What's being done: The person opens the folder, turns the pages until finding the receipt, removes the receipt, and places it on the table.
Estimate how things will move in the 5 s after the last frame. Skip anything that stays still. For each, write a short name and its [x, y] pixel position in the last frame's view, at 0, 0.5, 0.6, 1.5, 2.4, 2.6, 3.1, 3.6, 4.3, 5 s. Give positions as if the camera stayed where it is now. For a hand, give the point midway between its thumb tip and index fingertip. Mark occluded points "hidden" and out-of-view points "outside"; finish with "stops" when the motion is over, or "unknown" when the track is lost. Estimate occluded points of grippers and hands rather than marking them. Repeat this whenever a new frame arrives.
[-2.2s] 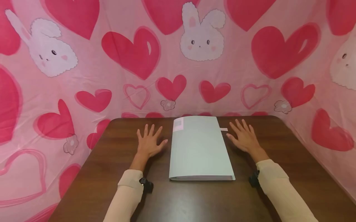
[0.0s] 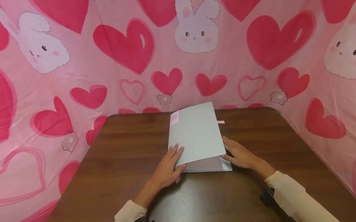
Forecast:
mint green folder: [197, 137] [196, 136] [195, 136] [184, 134] [172, 137] [170, 138] [166, 138] [165, 139] stops
left hand: [184, 158] [182, 157] [180, 157] [176, 156] [168, 143] [164, 140] [152, 132] [138, 129] [124, 143] [123, 157]
right hand: [219, 149] [215, 158] stops

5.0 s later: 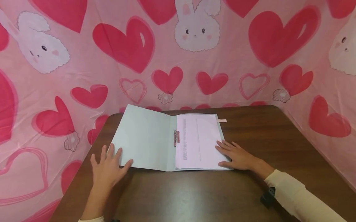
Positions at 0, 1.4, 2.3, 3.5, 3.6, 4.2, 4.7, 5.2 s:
left hand: [124, 156] [159, 154] [183, 157] [187, 162] stops

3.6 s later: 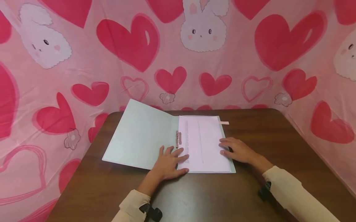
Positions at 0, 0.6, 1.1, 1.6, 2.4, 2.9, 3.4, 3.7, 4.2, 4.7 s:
right hand: [220, 150] [215, 132] [215, 125] [214, 121] [215, 120] [214, 120] [213, 119] [214, 118] [214, 120] [216, 123]

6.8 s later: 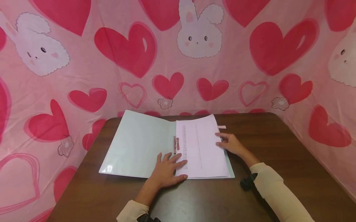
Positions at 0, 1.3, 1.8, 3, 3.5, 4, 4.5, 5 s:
white sheet with sideways print: [199, 146] [198, 143] [195, 140] [190, 139] [187, 142] [180, 141] [168, 137] [163, 141]
left hand: [187, 169] [187, 167] [192, 145] [198, 129] [188, 128] [176, 129] [161, 129] [151, 135]
right hand: [216, 140] [212, 128] [203, 125] [198, 122] [198, 123] [205, 132] [209, 146] [210, 154]

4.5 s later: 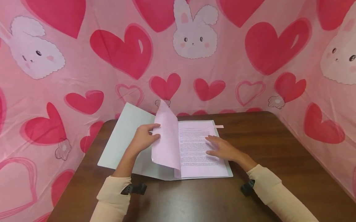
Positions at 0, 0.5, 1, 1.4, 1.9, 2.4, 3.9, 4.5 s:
white sheet with sideways print: [166, 138] [161, 142] [158, 146] [157, 148] [158, 149] [159, 150] [158, 148] [158, 146]
left hand: [158, 130] [148, 135] [142, 143] [141, 148] [143, 150] [144, 154] [155, 154] [164, 156]
right hand: [207, 146] [208, 154] stops

